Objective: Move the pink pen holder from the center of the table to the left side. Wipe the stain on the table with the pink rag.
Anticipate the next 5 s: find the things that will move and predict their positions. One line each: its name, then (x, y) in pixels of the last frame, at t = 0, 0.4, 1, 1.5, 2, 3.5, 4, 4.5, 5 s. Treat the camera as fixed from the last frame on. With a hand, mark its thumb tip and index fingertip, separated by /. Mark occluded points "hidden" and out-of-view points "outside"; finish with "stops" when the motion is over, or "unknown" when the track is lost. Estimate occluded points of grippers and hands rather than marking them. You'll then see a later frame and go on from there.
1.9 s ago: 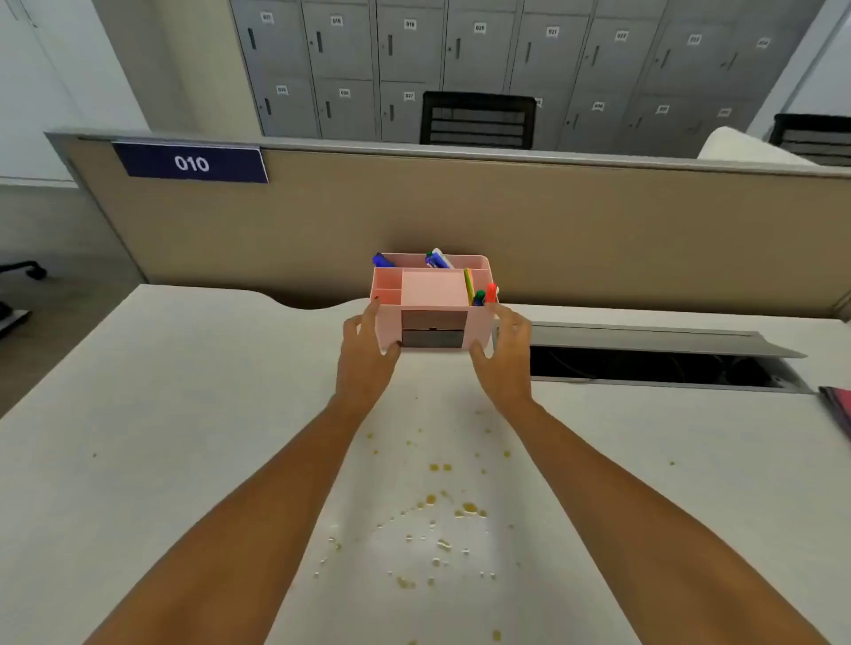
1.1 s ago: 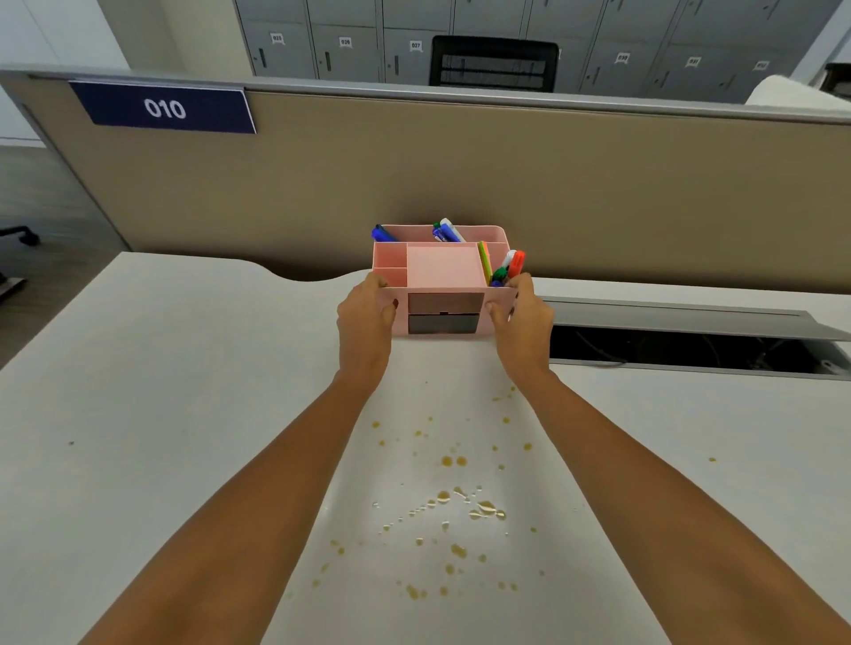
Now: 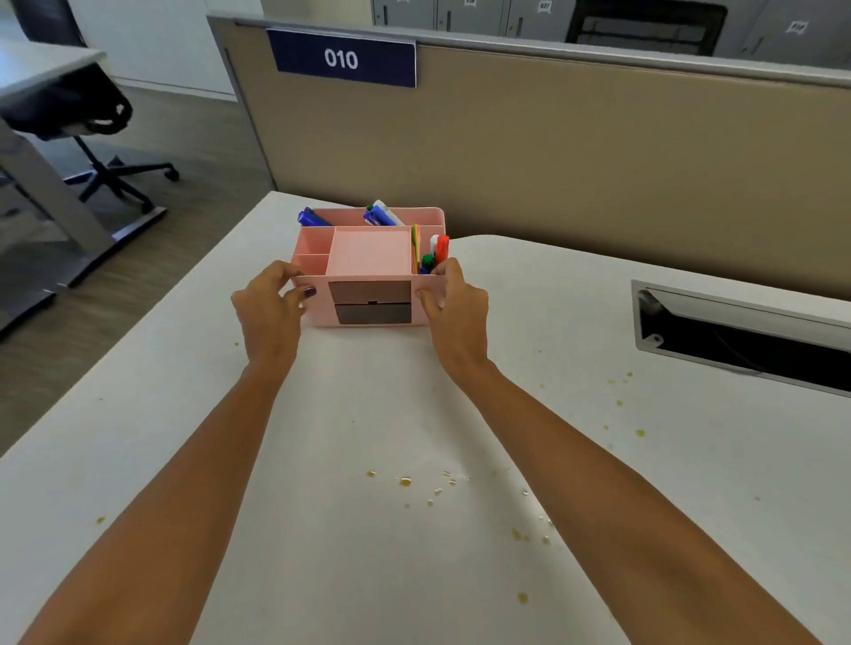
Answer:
left hand: (306, 283)/(302, 275) (325, 289)/(269, 253) (638, 376)/(630, 339) outside outside outside outside/(696, 644) outside/(579, 635) outside/(383, 610)
right hand: (414, 289)/(431, 272) (438, 307)/(453, 262) (728, 395)/(750, 354) outside outside outside outside outside (651, 597)/(651, 571)

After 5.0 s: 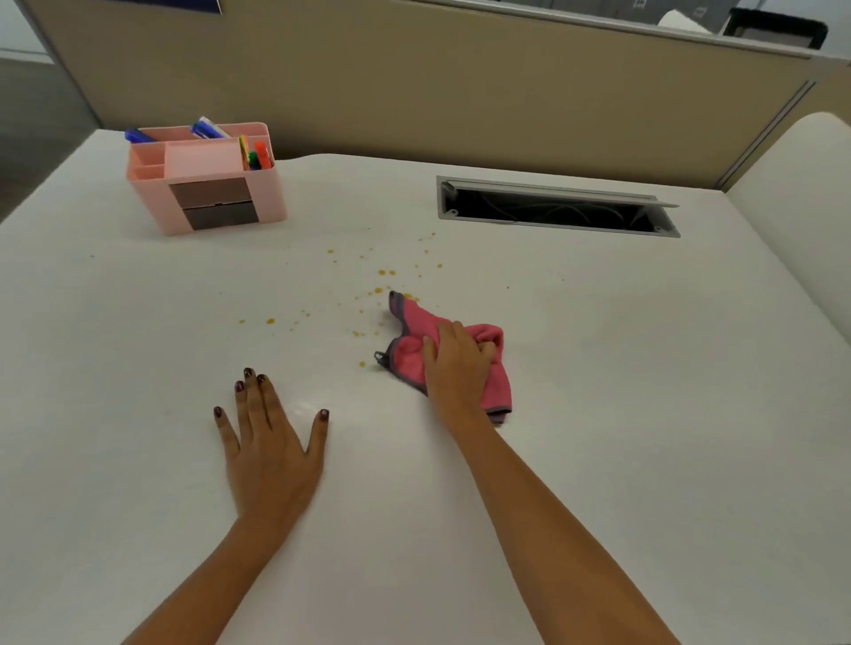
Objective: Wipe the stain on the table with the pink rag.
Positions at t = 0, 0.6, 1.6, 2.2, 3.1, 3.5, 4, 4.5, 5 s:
pink rag with gray trim: (448, 359) (452, 362) (292, 375) (197, 370) (99, 412) (151, 287) (61, 271) (23, 321) outside
left hand: (321, 416)/(259, 382) (256, 448)/(222, 413) (128, 487)/(74, 468) (105, 494)/(47, 482) outside outside outside outside outside
right hand: (434, 336)/(439, 329) (439, 339)/(449, 335) (273, 366)/(280, 350) (172, 367)/(178, 350) (80, 415)/(92, 402) (143, 274)/(162, 268) (41, 263)/(67, 253) outside/(20, 304) outside

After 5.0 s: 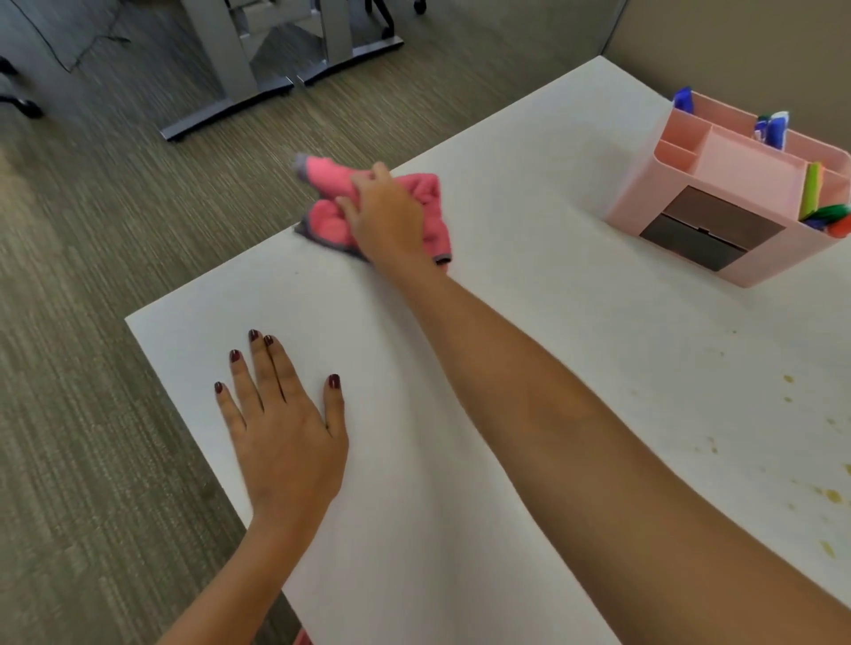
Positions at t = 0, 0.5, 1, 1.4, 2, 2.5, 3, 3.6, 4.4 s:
pink rag with gray trim: (378, 213) (483, 270) (563, 359) (586, 441) (661, 526) (845, 489) (770, 375) (630, 354) (705, 501)
left hand: (328, 382)/(265, 345) (328, 380)/(259, 346) (326, 383)/(261, 349) (348, 394)/(286, 356) (551, 481)/(517, 401) (596, 490)/(566, 405) (590, 482)/(564, 405) (586, 479)/(561, 405) (580, 476)/(559, 405)
right hand: (346, 192)/(356, 189) (464, 243)/(475, 239) (545, 329)/(554, 323) (563, 409)/(573, 400) (632, 492)/(648, 481) (847, 457)/outside (775, 340)/(787, 345) (609, 326)/(613, 310) (685, 460)/(695, 446)

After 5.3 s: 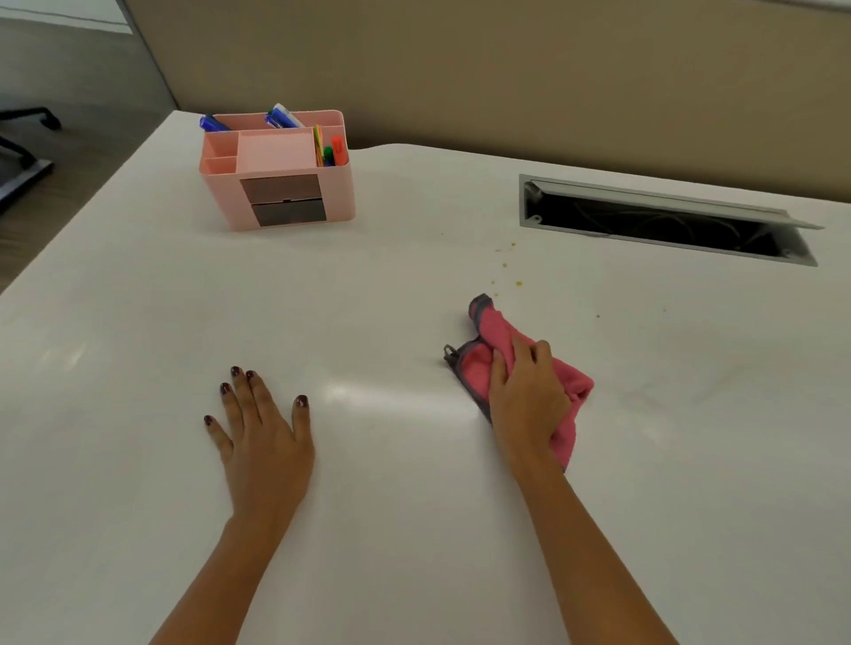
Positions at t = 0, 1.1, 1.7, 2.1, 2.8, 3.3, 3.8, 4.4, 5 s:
pink rag with gray trim: (520, 379) (631, 319) (511, 313) (560, 317) (444, 291) (480, 233) (376, 300) (462, 353) (409, 318)
left hand: (298, 404)/(250, 374) (442, 348)/(411, 314) (442, 344)/(411, 315) (442, 343)/(412, 314) (440, 340)/(418, 308) (352, 377)/(317, 343) (347, 382)/(314, 350) (338, 377)/(311, 342) (246, 461)/(214, 423)
right hand: (508, 354)/(519, 351) (626, 290)/(639, 299) (486, 294)/(486, 282) (550, 288)/(558, 287) (423, 277)/(424, 267) (468, 212)/(477, 210) (351, 288)/(354, 279) (439, 336)/(444, 327) (391, 297)/(409, 289)

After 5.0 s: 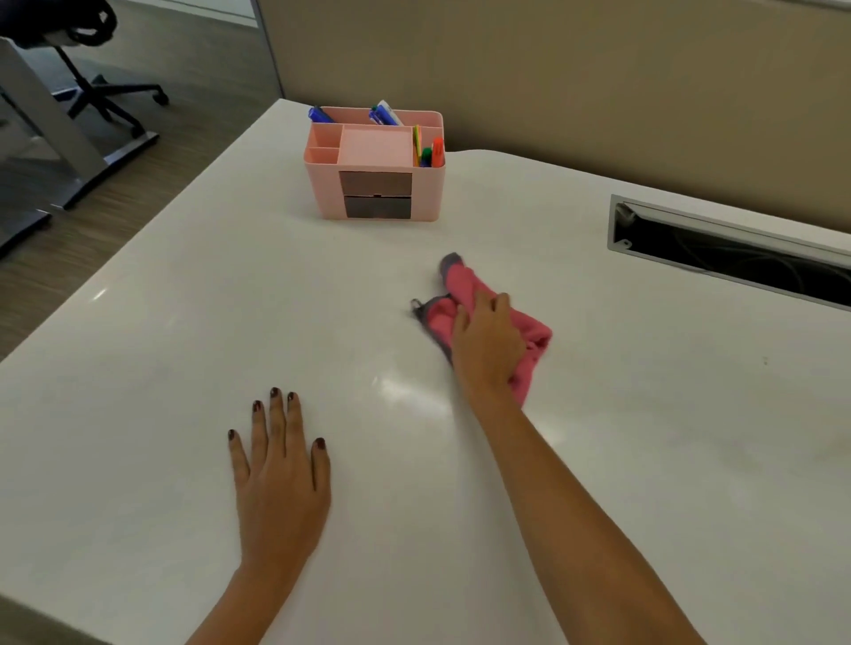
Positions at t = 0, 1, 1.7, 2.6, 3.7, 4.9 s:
pink rag with gray trim: (483, 328) (408, 417) (415, 393) (276, 306) (71, 395) (582, 418)
left hand: (313, 445)/(286, 402) (313, 441)/(279, 408) (312, 450)/(280, 404) (165, 473)/(99, 457) (161, 470)/(104, 460) (327, 436)/(274, 397)
right hand: (468, 305)/(486, 300) (381, 399)/(392, 383) (390, 371)/(403, 356) (246, 292)/(257, 283) (14, 411)/(14, 393) (567, 392)/(583, 394)

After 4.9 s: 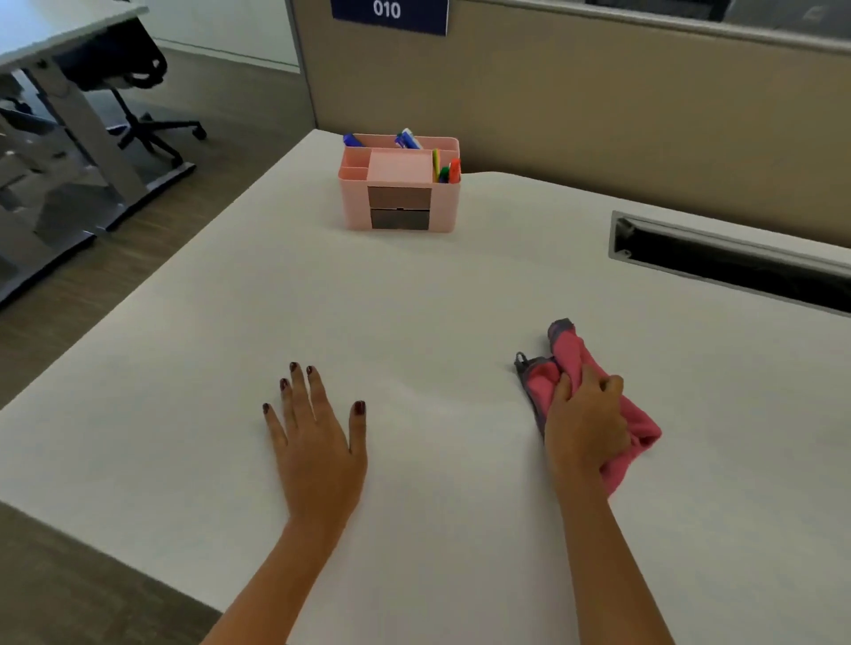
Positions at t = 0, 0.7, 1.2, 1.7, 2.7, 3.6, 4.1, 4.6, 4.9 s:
pink rag with gray trim: (585, 403) (773, 454) (825, 402) (653, 346) (624, 416) (581, 299) (572, 369) (616, 462) (729, 445)
left hand: (357, 404)/(310, 373) (598, 389)/(566, 343) (609, 378)/(580, 335) (606, 367)/(580, 321) (537, 383)/(520, 342) (537, 388)/(509, 351) (518, 367)/(507, 337) (504, 372)/(509, 351) (494, 386)/(488, 363)
right hand: (570, 378)/(586, 382) (771, 421)/(787, 432) (836, 380)/(850, 391) (640, 319)/(647, 317) (599, 401)/(591, 386) (568, 284)/(561, 273) (554, 364)/(531, 352) (586, 459)/(571, 448) (743, 428)/(749, 416)

